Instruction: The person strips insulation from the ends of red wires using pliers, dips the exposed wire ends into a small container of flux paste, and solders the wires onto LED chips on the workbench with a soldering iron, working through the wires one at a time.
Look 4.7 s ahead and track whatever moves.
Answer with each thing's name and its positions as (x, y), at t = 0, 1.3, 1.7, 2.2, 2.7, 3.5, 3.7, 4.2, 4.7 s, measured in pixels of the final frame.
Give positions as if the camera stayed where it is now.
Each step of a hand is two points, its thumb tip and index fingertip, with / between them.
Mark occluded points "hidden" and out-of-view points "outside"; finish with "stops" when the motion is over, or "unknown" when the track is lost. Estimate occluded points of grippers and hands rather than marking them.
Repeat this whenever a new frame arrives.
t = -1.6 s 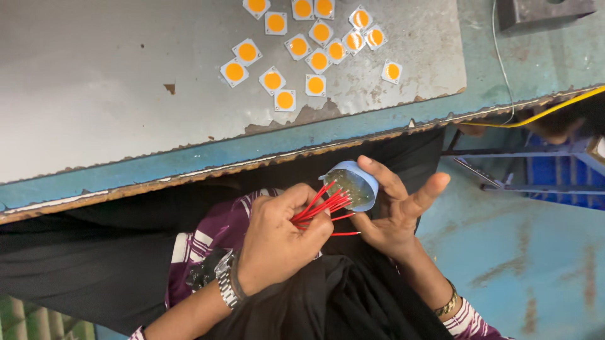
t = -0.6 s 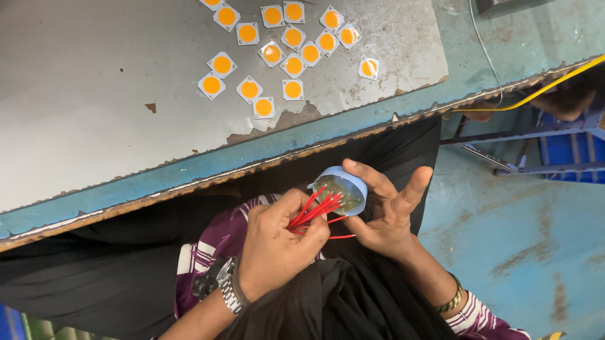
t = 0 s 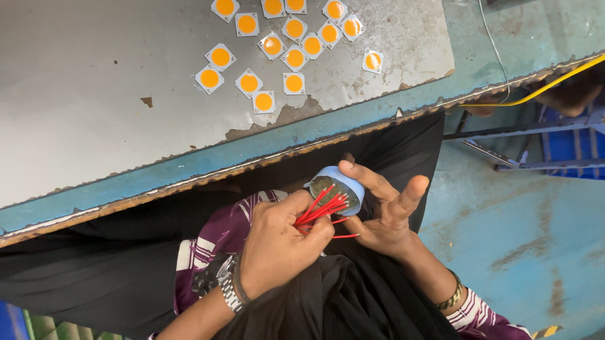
bunch of red wires: (306, 216) (290, 211) (285, 212) (284, 219) (283, 219) (278, 201) (278, 201) (277, 200) (275, 195)
small blue flux cup: (337, 192) (352, 176) (349, 177) (350, 176) (351, 174) (350, 177) (351, 177) (355, 172) (356, 172)
left hand: (323, 218)/(313, 222) (317, 207)/(312, 211) (310, 208)/(303, 215) (311, 217)/(304, 206) (306, 216)/(300, 208) (303, 196)/(301, 203) (303, 195)/(302, 202) (304, 194)/(303, 198) (301, 189)/(297, 184)
right hand: (336, 207)/(424, 182) (347, 198)/(449, 156) (341, 204)/(442, 150) (342, 204)/(441, 140) (344, 202)/(443, 138) (342, 206)/(438, 136) (342, 206)/(439, 135) (348, 198)/(444, 135) (347, 200)/(440, 132)

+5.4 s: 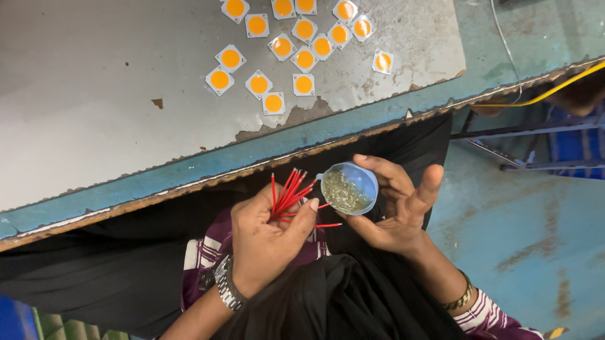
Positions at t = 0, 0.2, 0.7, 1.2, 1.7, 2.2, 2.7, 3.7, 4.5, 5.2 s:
bunch of red wires: (282, 206) (281, 206) (285, 204) (285, 204) (286, 209) (292, 213) (305, 210) (307, 209) (293, 208) (26, 213)
small blue flux cup: (349, 189) (349, 192) (346, 195) (345, 194) (355, 191) (352, 194) (349, 199) (349, 199) (355, 192) outside
left hand: (312, 202)/(301, 209) (312, 201)/(301, 207) (315, 199)/(303, 207) (315, 199)/(303, 205) (316, 210)/(303, 208) (315, 216)/(310, 212) (327, 213)/(318, 217) (331, 213)/(324, 212) (319, 215)/(316, 216) (101, 189)/(87, 176)
right hand: (346, 210)/(439, 170) (347, 212)/(441, 180) (344, 211)/(438, 191) (344, 209)/(434, 192) (352, 208)/(451, 183) (348, 209)/(445, 191) (346, 211)/(439, 198) (344, 213)/(436, 198) (352, 208)/(449, 186) outside

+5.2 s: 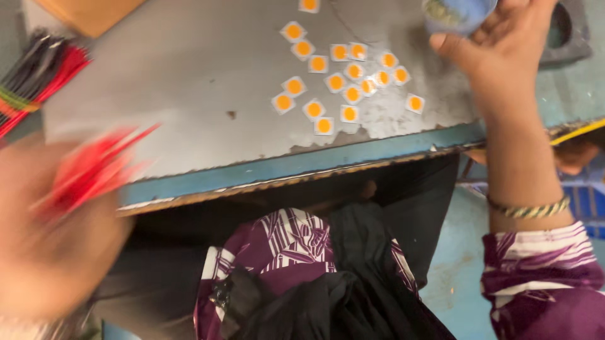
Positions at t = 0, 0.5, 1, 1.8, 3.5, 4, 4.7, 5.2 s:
bunch of red wires: (80, 179) (63, 124) (125, 108) (221, 83) (230, 86) (256, 92) (220, 84) (210, 109)
small blue flux cup: (458, 11) (468, 0) outside outside stops
white LED chip with orange centre: (284, 102) (284, 102) (284, 102) (314, 92) (313, 92) (318, 93) (312, 90) (301, 120)
left hand: (147, 170)/(140, 155) (168, 76)/(157, 83) (237, 28)/(226, 38) (270, 112)/(261, 96) (290, 107)/(280, 88) (286, 111)/(278, 86) (275, 128)/(285, 91) (264, 149)/(276, 116)
right hand: (439, 40)/outside outside (380, 53)/(389, 37) (324, 110)/(315, 94) (488, 58)/(522, 31) unknown

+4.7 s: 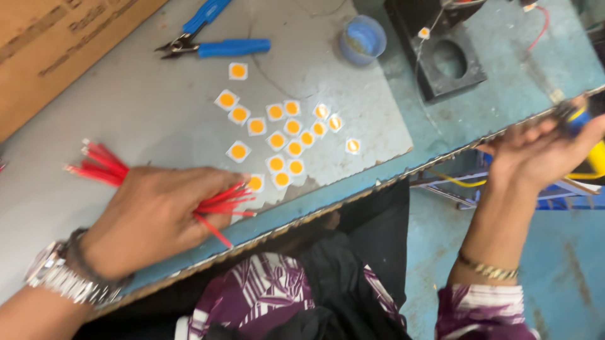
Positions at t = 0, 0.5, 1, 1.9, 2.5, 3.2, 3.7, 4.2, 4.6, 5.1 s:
bunch of red wires: (170, 191) (164, 209) (170, 216) (171, 218) (176, 215) (190, 209) stops
yellow and blue soldering iron: (579, 121) (511, 159) (494, 162) (415, 149) (445, 145) (432, 171) (372, 200) (360, 203) (356, 203) (366, 195)
white LED chip with orange centre: (254, 183) (250, 201) (251, 209) (254, 206) (254, 205) (258, 200) (261, 196) stops
left hand: (228, 216)/(232, 183) (222, 230)/(228, 198) (225, 236)/(229, 205) (231, 235)/(236, 203) (233, 231)/(238, 201) (242, 218)/(243, 198) (248, 224)/(242, 202) stops
right hand: (601, 117)/(568, 108) (536, 151)/(508, 159) (517, 162)/(495, 156) (408, 145)/(416, 139) (460, 140)/(446, 139) (446, 164)/(440, 161) (370, 200)/(374, 185) (354, 203)/(362, 187) (348, 200)/(358, 188) (359, 192)/(364, 181)

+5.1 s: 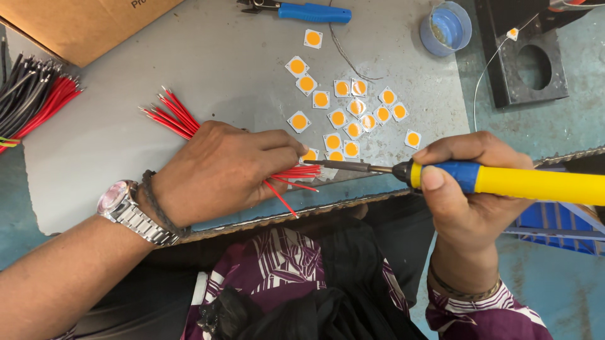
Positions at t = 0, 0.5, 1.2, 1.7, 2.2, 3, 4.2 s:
bunch of red wires: (236, 156) (238, 155) (206, 131) (173, 97) (210, 132) (224, 150) (225, 149)
yellow and blue soldering iron: (433, 176) (427, 176) (502, 156) (363, 122) (349, 118) (342, 130) (432, 201)
white LED chip with orange centre: (309, 156) (310, 156) (287, 125) (263, 52) (276, 76) stops
white LED chip with orange centre: (299, 121) (299, 121) (299, 121) (299, 121) (305, 147) (306, 160) (299, 157)
left hand: (287, 179)/(285, 161) (289, 179)/(284, 160) (269, 145)/(262, 127) (234, 77)/(216, 79) (268, 154)/(275, 131) (280, 178)/(291, 152) (282, 184)/(288, 156)
right hand: (430, 170)/(430, 161) (426, 171)/(428, 161) (520, 165)/(516, 138) (346, 150)/(353, 129) (312, 156)/(338, 125) (309, 164)/(329, 137) (442, 205)/(445, 189)

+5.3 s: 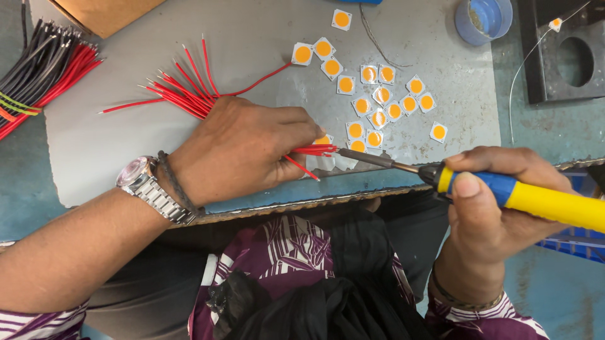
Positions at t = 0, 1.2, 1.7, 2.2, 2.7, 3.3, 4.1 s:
bunch of red wires: (248, 130) (248, 130) (248, 129) (249, 128) (238, 115) (204, 80) (251, 137)
yellow and blue soldering iron: (458, 182) (452, 182) (445, 181) (461, 187) (506, 177) (409, 124) (380, 120)
white LED chip with orange centre: (322, 141) (323, 140) (323, 141) (322, 141) (312, 121) (277, 19) (270, 12)
white LED chip with orange centre: (356, 146) (356, 146) (356, 146) (356, 146) (356, 146) (356, 146) (329, 146)
left hand: (309, 172)/(308, 137) (313, 173)/(309, 138) (307, 168)/(310, 137) (305, 165)/(309, 138) (291, 147)/(302, 119) (275, 79)/(274, 65) (298, 167)/(304, 148)
right hand: (465, 177)/(468, 169) (455, 177)/(463, 169) (444, 175)/(451, 167) (465, 180)/(472, 172) (522, 187)/(543, 159) (355, 152)/(390, 129) (334, 156)/(364, 127)

